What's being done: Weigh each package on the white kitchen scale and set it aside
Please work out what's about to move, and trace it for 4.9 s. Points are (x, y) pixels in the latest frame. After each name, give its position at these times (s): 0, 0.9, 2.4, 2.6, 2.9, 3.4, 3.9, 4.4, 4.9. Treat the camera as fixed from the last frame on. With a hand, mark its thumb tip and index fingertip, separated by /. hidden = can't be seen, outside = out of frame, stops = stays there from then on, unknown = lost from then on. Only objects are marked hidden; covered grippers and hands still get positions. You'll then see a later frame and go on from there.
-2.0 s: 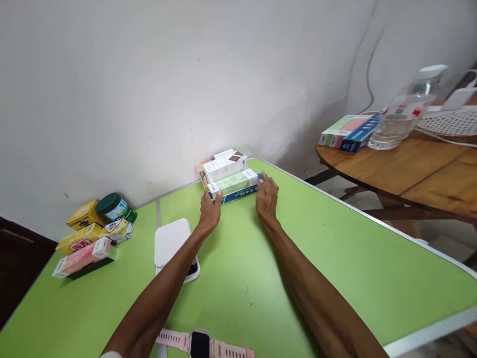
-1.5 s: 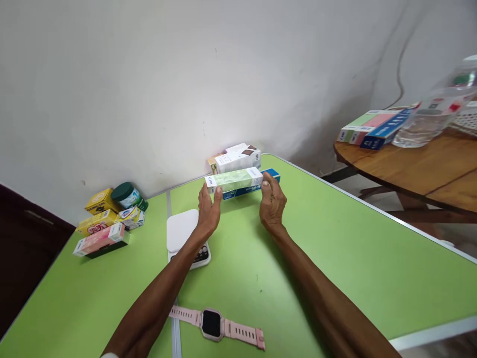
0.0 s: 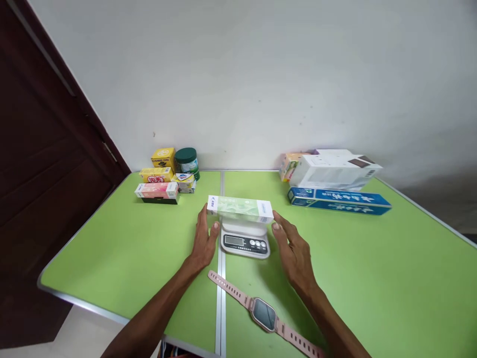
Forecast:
light green and white toothpaste box: (240, 209) (152, 182) stops
long blue toothpaste box: (339, 201) (339, 201) (343, 209) (344, 209) (268, 202) (244, 212) stops
left hand: (215, 220)/(207, 202) (139, 184)/(132, 182) (326, 203)/(287, 193) (335, 204)/(288, 185) (251, 209)/(221, 189) (210, 213)/(197, 201) (210, 214)/(203, 203) (213, 216)/(208, 205) (218, 220)/(207, 204)
right hand: (272, 222)/(269, 209) (162, 186)/(170, 179) (419, 218)/(388, 216) (433, 229)/(395, 220) (331, 218)/(315, 207) unknown

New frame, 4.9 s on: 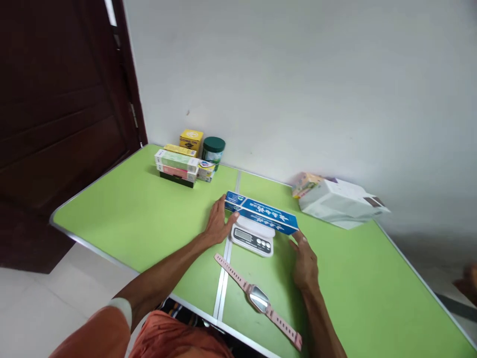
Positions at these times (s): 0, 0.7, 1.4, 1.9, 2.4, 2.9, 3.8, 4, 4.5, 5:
long blue toothpaste box: (261, 214) (182, 155) (173, 148) stops
large white box with brown squares: (341, 204) (341, 204) (341, 204) (341, 204) (341, 200) (341, 207) (362, 248) (356, 245) (267, 205) (264, 202)
left hand: (236, 212)/(226, 195) (165, 149)/(153, 144) (161, 153)/(138, 148) (294, 193)/(276, 167) (335, 207)/(315, 167) (331, 214)/(316, 173) (362, 280)/(328, 220) (347, 273)/(316, 213) (258, 224)/(241, 189) (218, 191)/(216, 188)
right hand: (302, 235)/(287, 226) (209, 164)/(208, 160) (236, 182)/(236, 173) (395, 236)/(382, 230) (408, 207)/(367, 193) (405, 212)/(358, 198) (427, 292)/(386, 262) (410, 293)/(386, 261) (302, 227)/(294, 210) (321, 238)/(297, 232)

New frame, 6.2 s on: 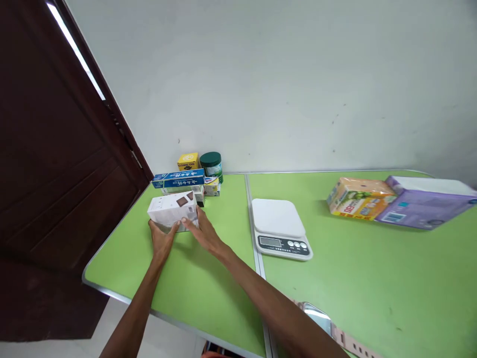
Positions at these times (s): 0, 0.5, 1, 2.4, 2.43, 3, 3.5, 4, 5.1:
large white box with brown squares: (173, 211) (171, 201) stops
orange tissue pack: (360, 199) (360, 199) (360, 199) (272, 207) (269, 207) (268, 207) (273, 208) (232, 205) (164, 223)
left hand: (178, 220)/(159, 217) (175, 215)/(144, 206) (354, 223)/(319, 179) (284, 218)/(272, 195) (284, 219)/(270, 194) (241, 207)/(237, 204) (288, 220)/(267, 196) (242, 217)/(227, 197) (215, 219)/(191, 198)

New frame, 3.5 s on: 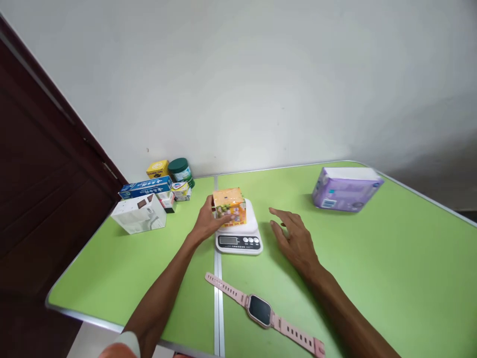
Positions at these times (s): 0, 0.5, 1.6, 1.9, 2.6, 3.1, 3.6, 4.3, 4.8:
orange tissue pack: (230, 207) (191, 209) (131, 233) stops
purple and white soft pack: (347, 189) (347, 189) (347, 189) (347, 189) (312, 181) (230, 205) (231, 207) (231, 207) (202, 212)
left hand: (236, 217)/(222, 197) (197, 219)/(185, 202) (169, 225)/(148, 206) (314, 226)/(288, 195) (312, 195)/(296, 172) (232, 217)/(220, 196) (197, 208)/(206, 207) (212, 222)/(204, 206) (199, 232)/(187, 212)
right hand: (273, 221)/(266, 209) (203, 224)/(200, 205) (203, 241)/(198, 230) (357, 214)/(357, 203) (322, 203)/(325, 183) (248, 220)/(247, 204) (275, 222)/(272, 215) (267, 221)/(271, 214) (210, 222)/(208, 213)

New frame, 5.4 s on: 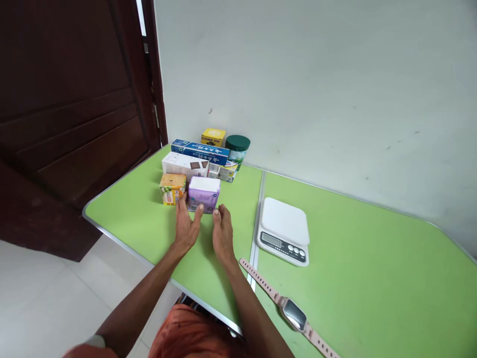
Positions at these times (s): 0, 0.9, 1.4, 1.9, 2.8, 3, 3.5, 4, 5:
orange tissue pack: (173, 189) (171, 188) (199, 230) (305, 209) (292, 211) (292, 211) (292, 211) (295, 208) (370, 196)
left hand: (201, 204)/(189, 192) (185, 194)/(162, 181) (217, 245)/(187, 220) (324, 225)/(291, 192) (254, 203)/(243, 197) (252, 205)/(243, 199) (265, 220)/(251, 202) (293, 223)/(289, 192) (366, 205)/(362, 186)
right hand: (216, 210)/(218, 205) (174, 228)/(182, 203) (203, 273)/(226, 245) (303, 240)/(311, 220) (343, 252)/(336, 245) (338, 253)/(333, 245) (338, 254)/(331, 247) (297, 224)/(306, 200) unknown

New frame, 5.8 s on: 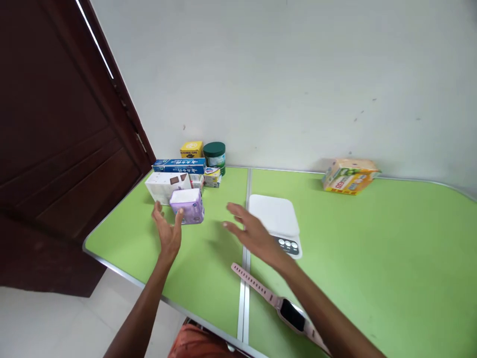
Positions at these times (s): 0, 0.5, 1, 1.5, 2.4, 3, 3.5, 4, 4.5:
purple and white soft pack: (187, 206) (195, 201) (276, 203) (272, 206) (331, 213) (417, 186) (406, 181) stops
left hand: (182, 208)/(162, 198) (201, 215)/(186, 200) (268, 224)/(256, 197) (237, 215)/(228, 196) (312, 227)/(310, 197) (361, 226)/(357, 200) (351, 199)/(334, 179) (183, 192)/(159, 182) (151, 193)/(154, 192)
right hand: (224, 221)/(226, 204) (205, 225)/(215, 195) (283, 223)/(284, 197) (315, 235)/(316, 222) (328, 228)/(337, 205) (409, 195)/(428, 187) (416, 202)/(419, 196) (319, 201)/(317, 201) (181, 205)/(189, 186)

